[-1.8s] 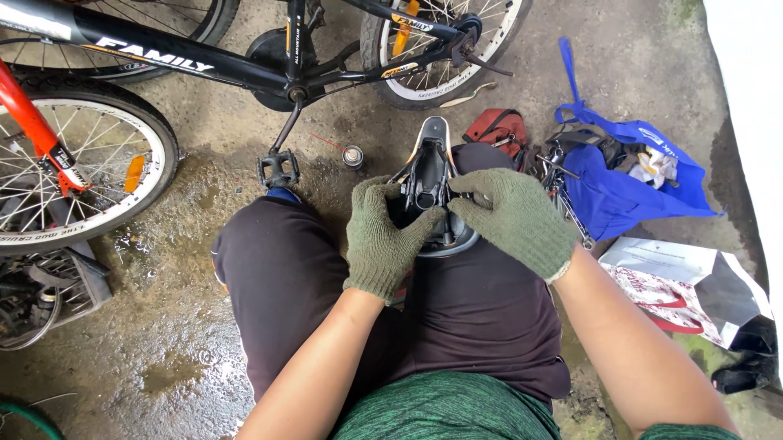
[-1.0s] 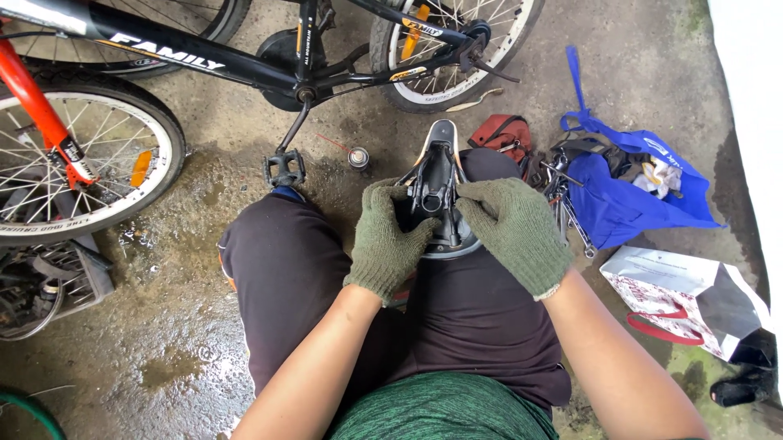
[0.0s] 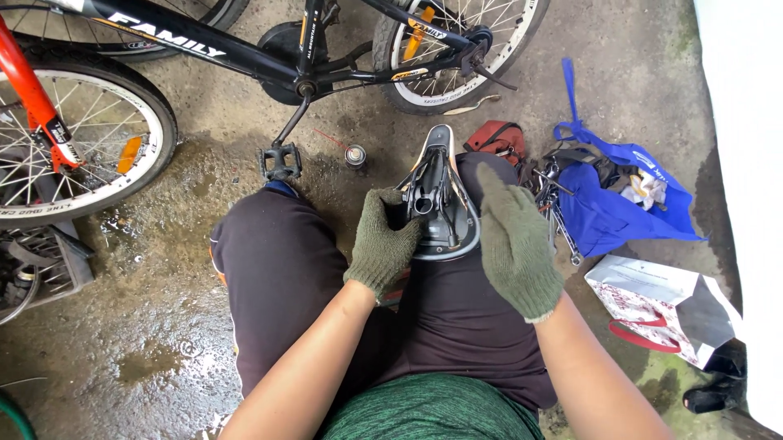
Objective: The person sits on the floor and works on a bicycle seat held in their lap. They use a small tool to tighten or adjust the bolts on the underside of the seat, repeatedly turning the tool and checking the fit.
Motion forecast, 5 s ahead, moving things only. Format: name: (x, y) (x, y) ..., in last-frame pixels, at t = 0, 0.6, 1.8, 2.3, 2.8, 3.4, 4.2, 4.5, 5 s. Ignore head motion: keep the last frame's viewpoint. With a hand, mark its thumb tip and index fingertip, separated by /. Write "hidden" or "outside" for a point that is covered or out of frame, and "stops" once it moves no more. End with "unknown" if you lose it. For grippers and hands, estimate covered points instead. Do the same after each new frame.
right hand: (482, 211)/(476, 177) (483, 215)/(487, 190) (464, 208)/(459, 188) (455, 209)/(455, 189) (459, 210)/(454, 183) (470, 212)/(476, 190) (462, 206)/(468, 196) stops

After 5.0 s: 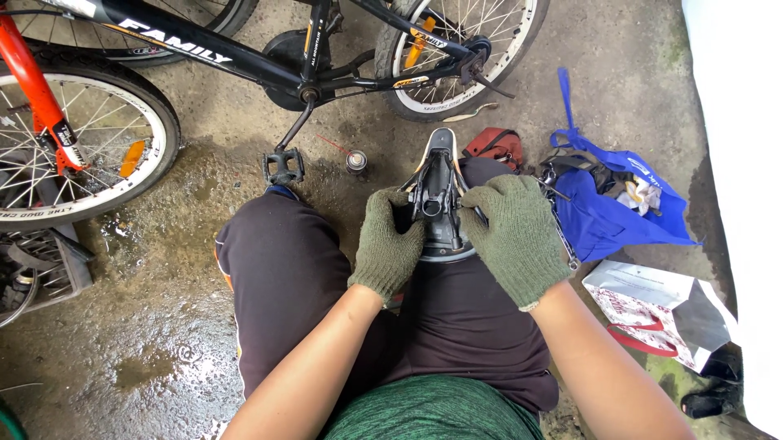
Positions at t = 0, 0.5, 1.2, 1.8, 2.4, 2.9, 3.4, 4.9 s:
left hand: (421, 214)/(405, 198) (421, 213)/(405, 198) (423, 214)/(406, 198) (425, 212)/(409, 197) (424, 214)/(411, 195) (423, 214)/(408, 197) (425, 213)/(408, 196) (447, 217)/(398, 201)
right hand: (463, 202)/(471, 194) (457, 200)/(462, 195) (455, 208)/(447, 178) (464, 208)/(453, 171) (464, 202)/(461, 184) (466, 203)/(455, 163) (469, 204)/(455, 166) (455, 214)/(448, 167)

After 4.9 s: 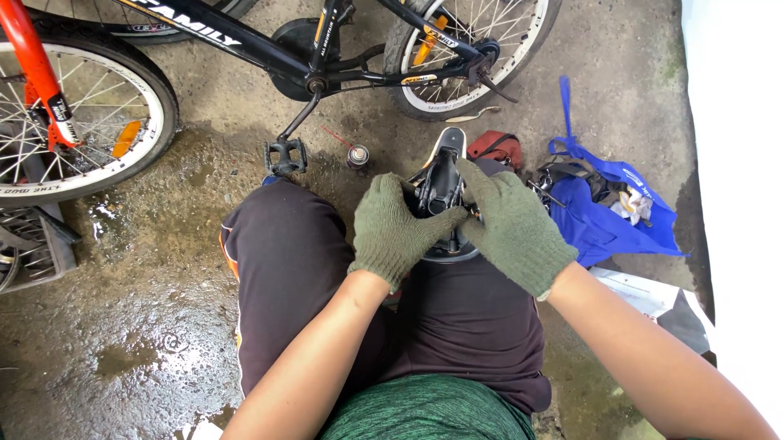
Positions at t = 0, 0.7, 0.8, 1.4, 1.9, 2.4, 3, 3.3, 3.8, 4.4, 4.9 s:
right hand: (461, 214)/(459, 168) (458, 208)/(462, 176) (458, 218)/(462, 181) (469, 206)/(461, 170) (473, 207)/(462, 172) (467, 207)/(466, 179) (456, 203)/(460, 172) (459, 204)/(462, 178) (467, 199)/(470, 170) (469, 217)/(471, 172) (472, 212)/(464, 184)

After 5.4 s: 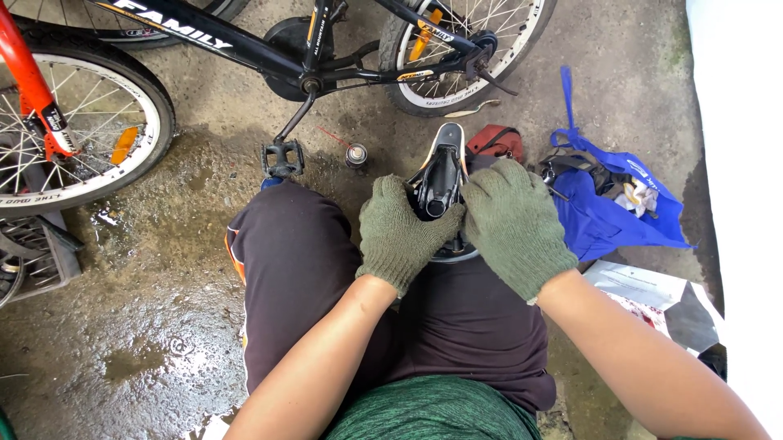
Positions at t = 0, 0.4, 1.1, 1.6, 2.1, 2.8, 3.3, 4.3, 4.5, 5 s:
left hand: (456, 208)/(419, 195) (458, 224)/(422, 204) (458, 226)/(432, 195) (459, 218)/(421, 208) (458, 212)/(417, 194) stops
right hand: (463, 208)/(463, 182) (460, 217)/(462, 184) (467, 216)/(458, 192) (473, 211)/(465, 195) (472, 209)/(467, 189) (470, 213)/(468, 194) (476, 212)/(474, 193) (472, 211)/(465, 194) stops

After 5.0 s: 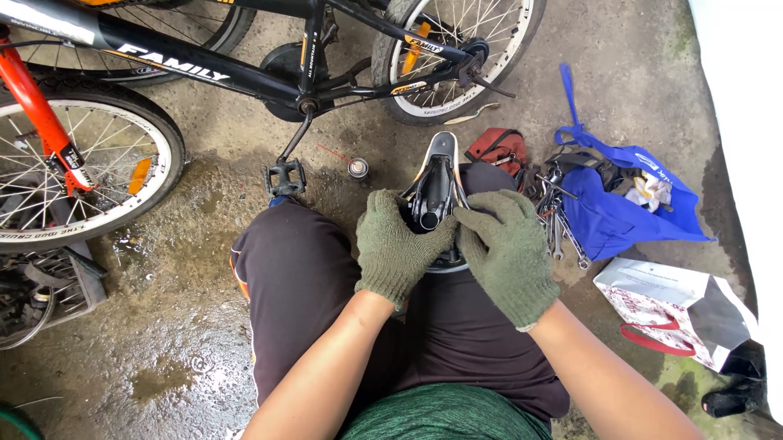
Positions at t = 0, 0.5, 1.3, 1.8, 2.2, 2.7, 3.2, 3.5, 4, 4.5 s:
bicycle seat: (434, 205) (435, 206) (433, 205) (435, 205) (437, 207) (436, 205) (435, 205) (434, 203) (451, 195) (452, 193)
left hand: (446, 220)/(414, 206) (449, 219)/(412, 206) (448, 222)/(414, 206) (449, 221)/(413, 210) (449, 228)/(415, 209) (449, 220)/(415, 206) (450, 219)/(410, 209) (451, 219)/(413, 207) (473, 233)/(428, 205) (467, 231)/(432, 187)
right hand: (461, 225)/(451, 208) (464, 219)/(453, 206) (460, 217)/(449, 206) (468, 216)/(458, 206) (467, 218)/(458, 204) (464, 221)/(453, 207) (464, 218)/(455, 201) (461, 225)/(452, 201) (468, 240)/(481, 208) (454, 246)/(467, 222)

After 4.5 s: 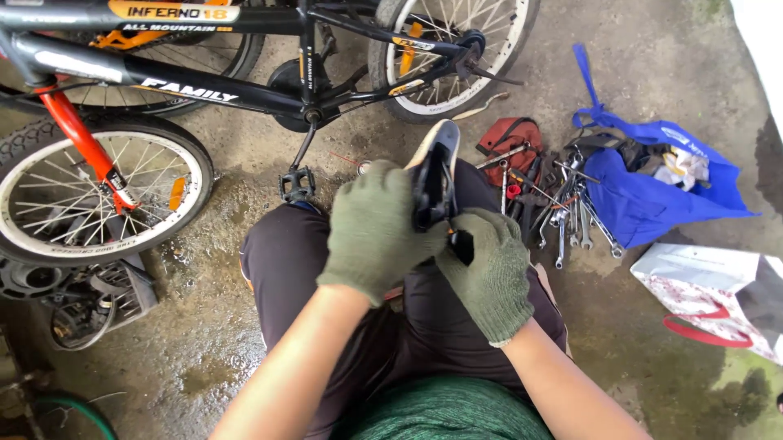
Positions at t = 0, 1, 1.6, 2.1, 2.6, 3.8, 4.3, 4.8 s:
bicycle seat: (431, 192) (422, 198) (420, 202) (418, 203) (423, 203) (427, 188) (403, 146) (368, 155)
left hand: (446, 228)/(406, 188) (422, 228)/(381, 185) (398, 240)/(396, 187) (404, 224)/(388, 192) (402, 227)/(400, 193) (400, 231)/(403, 204) (374, 201)/(379, 184) (351, 191)/(343, 161)
right hand: (440, 245)/(450, 220) (433, 258)/(433, 233) (438, 238)/(438, 219) (433, 238)/(438, 225) (436, 237)/(439, 228) (437, 236)/(446, 225) (406, 202)/(425, 177) (398, 194)/(397, 184)

